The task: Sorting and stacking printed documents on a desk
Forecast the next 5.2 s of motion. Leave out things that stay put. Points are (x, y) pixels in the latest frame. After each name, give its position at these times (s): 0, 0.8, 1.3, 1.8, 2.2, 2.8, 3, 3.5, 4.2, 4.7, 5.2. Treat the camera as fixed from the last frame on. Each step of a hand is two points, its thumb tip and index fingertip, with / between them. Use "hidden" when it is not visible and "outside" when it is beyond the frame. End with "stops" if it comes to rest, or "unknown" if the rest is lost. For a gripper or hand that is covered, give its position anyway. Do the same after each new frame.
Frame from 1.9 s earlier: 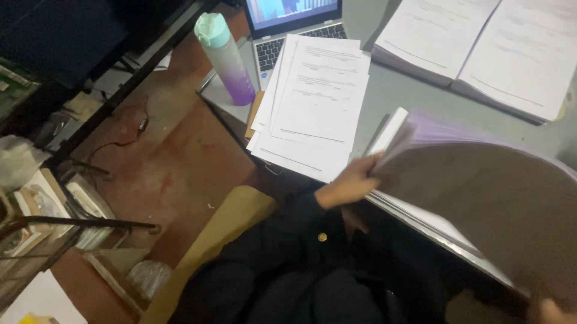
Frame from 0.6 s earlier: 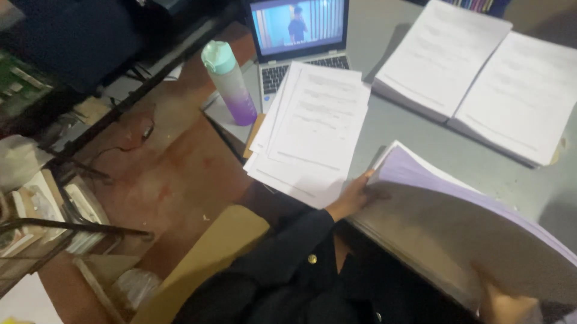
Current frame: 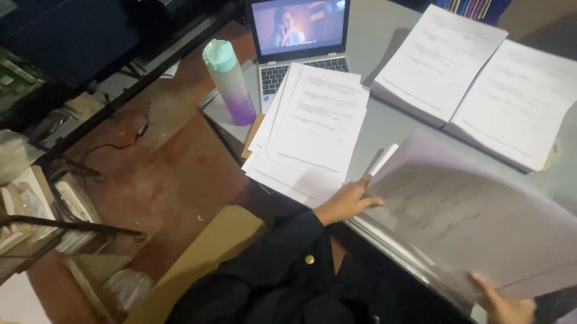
sheaf of printed sheets: (469, 221) (447, 211) (454, 211) (444, 215) (386, 273) (447, 257) (560, 169) (530, 90) (525, 85) (527, 86) (522, 90)
thick stack of printed sheets: (514, 103) (514, 103) (514, 103) (514, 103) (514, 103) (514, 103) (514, 103) (514, 103) (514, 103) (514, 103) (503, 131)
left hand: (383, 203)/(381, 188) (391, 214)/(374, 198) (391, 215)/(372, 196) (379, 216)/(367, 199) (326, 245)/(328, 227) (377, 191)/(384, 180) (405, 88)/(417, 93) (379, 147)/(384, 157) (371, 142)/(375, 152) (423, 125)/(426, 129) (430, 138)/(419, 125)
right hand: (473, 272)/(495, 287) (469, 232)/(474, 220) (448, 252)/(441, 231) (523, 289)/(518, 283) outside/(412, 313) outside/(458, 307) (507, 250)/(520, 233) (495, 128)/(506, 138) (488, 126)/(498, 137) (514, 142)/(525, 151) (524, 148)/(563, 151)

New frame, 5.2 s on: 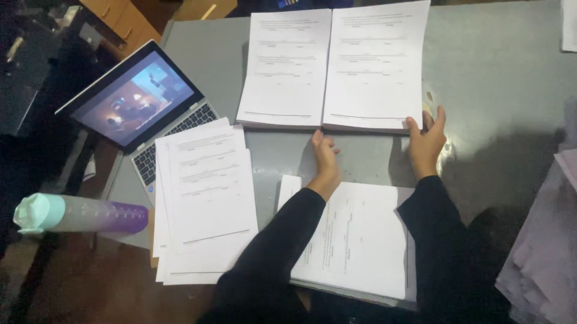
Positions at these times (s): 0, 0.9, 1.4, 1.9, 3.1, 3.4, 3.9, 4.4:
sheaf of printed sheets: (376, 66) (370, 65) (376, 67) (379, 71) (388, 112) stops
sheaf of printed sheets: (352, 238) (352, 238) (352, 238) (352, 238) (358, 241) (356, 266) (357, 283) (391, 251)
thick stack of printed sheets: (370, 130) (361, 128) (380, 130) (380, 136) (393, 160) stops
left hand: (330, 143)/(317, 131) (332, 144)/(312, 130) (340, 138)/(335, 130) (341, 133)/(330, 125) (259, 290)/(282, 294) (272, 289)/(283, 289) (288, 300)/(288, 279) (279, 280)/(268, 254)
right hand: (408, 119)/(440, 106) (399, 117)/(437, 94) (420, 117)/(460, 93) (420, 126)/(469, 105) (389, 303)/(412, 273) outside/(430, 311) (419, 323)/outside (434, 302)/(449, 288)

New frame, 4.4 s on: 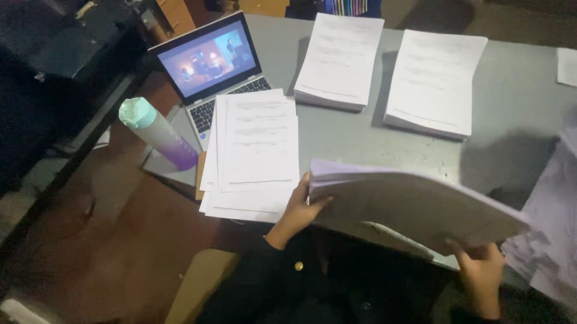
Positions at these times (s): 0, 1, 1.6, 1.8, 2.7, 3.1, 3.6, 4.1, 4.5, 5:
sheaf of printed sheets: (415, 205) (422, 216) (413, 206) (408, 217) (390, 245) (385, 224) (381, 220) (389, 211) (394, 160) (443, 65)
left hand: (332, 198)/(324, 178) (330, 194)/(333, 183) (328, 202)/(334, 196) (334, 211)/(326, 204) (318, 201)/(323, 199) (321, 188)/(324, 188) (327, 182)/(328, 185) (346, 168)/(333, 158) (349, 115)/(344, 107) (381, 80)/(386, 74)
right hand: (450, 242)/(463, 234) (444, 242)/(456, 232) (437, 243)/(450, 233) (433, 260)/(439, 257) (424, 291)/(421, 276) (399, 276)/(404, 256) (404, 275)/(403, 262) (402, 269)/(409, 255) (400, 215)/(403, 209) (426, 114)/(436, 110)

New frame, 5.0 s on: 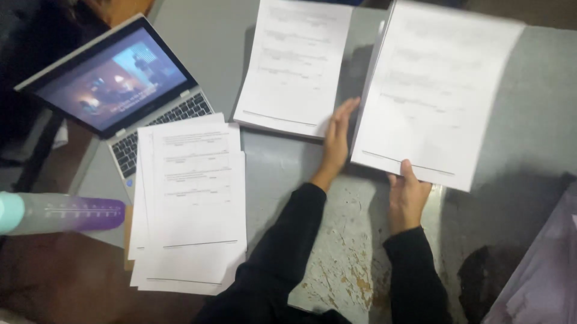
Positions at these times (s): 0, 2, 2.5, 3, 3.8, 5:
sheaf of printed sheets: (431, 95) (347, 122) (417, 88) (402, 184) (385, 284) outside
thick stack of printed sheets: hidden hidden (404, 168) (387, 247) (331, 284) (305, 284)
left hand: (345, 114)/(354, 100) (340, 120)/(341, 108) (362, 132)/(341, 123) (344, 218)/(324, 198) (330, 321)/outside outside/(300, 303)

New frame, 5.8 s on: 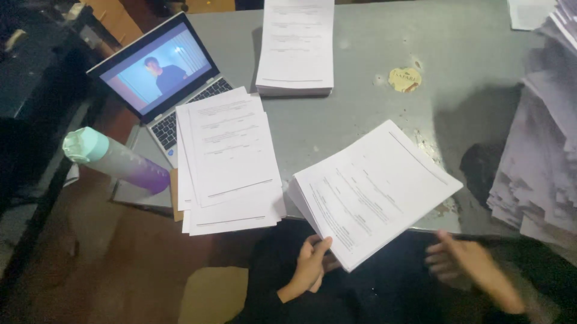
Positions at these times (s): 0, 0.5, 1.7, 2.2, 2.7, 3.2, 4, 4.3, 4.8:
sheaf of printed sheets: (374, 193) (380, 198) (390, 218) (393, 225) (403, 215) (364, 113) (306, 32) (305, 30) (303, 28)
thick stack of printed sheets: (307, 212) (315, 227) (338, 266) (350, 279) (359, 266) (353, 175) (302, 74) (301, 73) (298, 75)
left hand: (327, 240)/(323, 239) (340, 251)/(334, 250) (271, 210)/(305, 223) (328, 225)/(326, 240) (338, 236)/(341, 212) (285, 147)/(288, 122) (265, 65)/(265, 60) stops
right hand: (440, 231)/(428, 254) (395, 232)/(387, 224) (404, 260)/(391, 245) unknown

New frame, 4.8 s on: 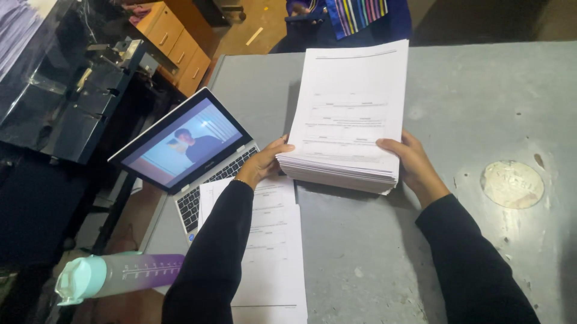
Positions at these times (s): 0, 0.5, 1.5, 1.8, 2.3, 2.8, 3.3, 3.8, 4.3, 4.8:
left hand: (293, 147)/(298, 132) (292, 139)/(289, 128) (268, 162)/(282, 157) (295, 173)/(290, 162) (299, 171)/(291, 169) (305, 177)/(293, 161) (277, 134)/(300, 125) (284, 134)/(301, 121) (270, 135)/(293, 128) (276, 133)/(298, 132)
right hand: (372, 137)/(384, 125) (371, 190)/(422, 143) (365, 185)/(381, 171) (365, 184)/(377, 168) (379, 182)/(383, 161) (379, 185)/(396, 156) (414, 135)/(404, 115) (426, 132)/(404, 107) (430, 136)/(407, 115) (459, 133)/(410, 115)

